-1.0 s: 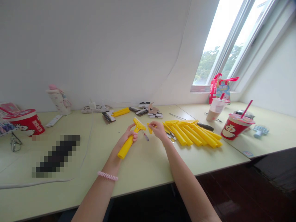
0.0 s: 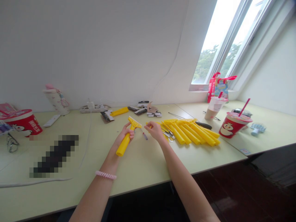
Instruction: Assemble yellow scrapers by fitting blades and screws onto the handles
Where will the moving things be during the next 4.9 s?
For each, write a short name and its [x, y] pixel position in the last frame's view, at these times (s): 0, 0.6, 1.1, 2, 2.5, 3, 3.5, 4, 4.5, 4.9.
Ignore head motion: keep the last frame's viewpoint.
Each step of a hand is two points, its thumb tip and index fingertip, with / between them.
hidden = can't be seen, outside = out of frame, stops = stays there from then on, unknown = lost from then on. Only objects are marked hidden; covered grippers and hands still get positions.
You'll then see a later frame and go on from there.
small screwdriver: [145, 135] [152, 129] [150, 123] stops
right hand: [145, 127]/[146, 129] [151, 128]/[152, 131] [155, 119]/[153, 120] [153, 120]/[155, 125] [154, 120]/[152, 122] [155, 121]/[153, 119] [155, 120]/[153, 120] [155, 120]/[159, 129] [155, 120]/[153, 120] [158, 121]/[155, 121]

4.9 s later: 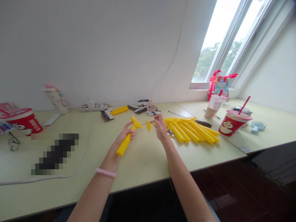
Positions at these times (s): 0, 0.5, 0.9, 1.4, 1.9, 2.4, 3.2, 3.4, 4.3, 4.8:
right hand: [157, 119]/[154, 119] [155, 119]/[155, 122] [155, 119]/[154, 122] [154, 119]/[154, 122] [154, 120]/[154, 123] [154, 120]/[153, 121] [152, 121]/[152, 122] stops

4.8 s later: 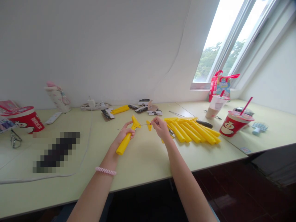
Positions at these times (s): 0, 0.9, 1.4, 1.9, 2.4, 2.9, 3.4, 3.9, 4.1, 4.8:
yellow scraper: [128, 136] [125, 132] [122, 132] [123, 132] [124, 133] [129, 137] stops
small screwdriver: [150, 125] [146, 125] [139, 126] [139, 127] [142, 125] [151, 120] [147, 120] [151, 122] [153, 122] [150, 120]
left hand: [135, 131]/[134, 121] [129, 126]/[125, 117] [126, 126]/[121, 118] [127, 126]/[123, 118] [129, 127]/[127, 119] [136, 132]/[137, 122] [138, 134]/[140, 124] [135, 131]/[135, 121] [134, 130]/[133, 120] [136, 132]/[136, 122]
right hand: [153, 122]/[153, 124] [145, 125]/[145, 125] [136, 129]/[137, 129] [139, 128]/[137, 129] [141, 128]/[141, 128] [143, 120]/[143, 122] [141, 122]/[142, 123] unknown

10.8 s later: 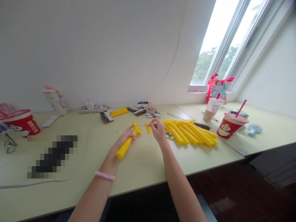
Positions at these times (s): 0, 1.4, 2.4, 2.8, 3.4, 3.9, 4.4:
yellow scraper: [129, 141] [129, 141] [125, 136] [126, 137] [127, 138] [128, 139] [126, 137]
small screwdriver: [149, 126] [149, 126] [143, 129] [144, 132] stops
black and white cardboard sleeve: [152, 111] [152, 111] [152, 111] [152, 111] [152, 111] [158, 110] [161, 116]
left hand: [135, 137]/[135, 125] [136, 136]/[134, 125] [128, 127]/[126, 121] [128, 127]/[126, 122] [128, 127]/[128, 124] [130, 127]/[129, 123] [127, 126]/[126, 123]
right hand: [151, 123]/[151, 125] [150, 123]/[151, 127] [145, 131]/[143, 131] [146, 125]/[146, 124] [152, 117]/[153, 116] [162, 113]/[162, 114] [159, 116]/[156, 114]

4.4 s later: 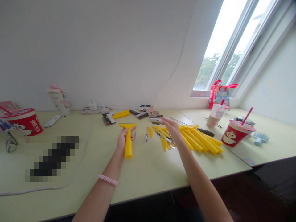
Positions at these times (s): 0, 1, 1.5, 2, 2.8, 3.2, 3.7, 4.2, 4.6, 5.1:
yellow scraper: [129, 141] [133, 138] [136, 136] [141, 137] [157, 143] [158, 144] [157, 137] [157, 136] [135, 116] [135, 116]
black and white cardboard sleeve: [166, 121] [143, 140] [142, 151] [143, 138] [145, 131] [142, 131] [143, 136] [142, 134] [121, 126] [108, 124]
right hand: [163, 121]/[160, 118] [152, 143]/[147, 127] [150, 146]/[148, 143] [150, 139]/[147, 134] [154, 133]/[153, 129] [152, 142]/[153, 123] [155, 138]/[149, 131] [154, 135]/[147, 130] [165, 129]/[159, 127] [163, 130]/[158, 131]

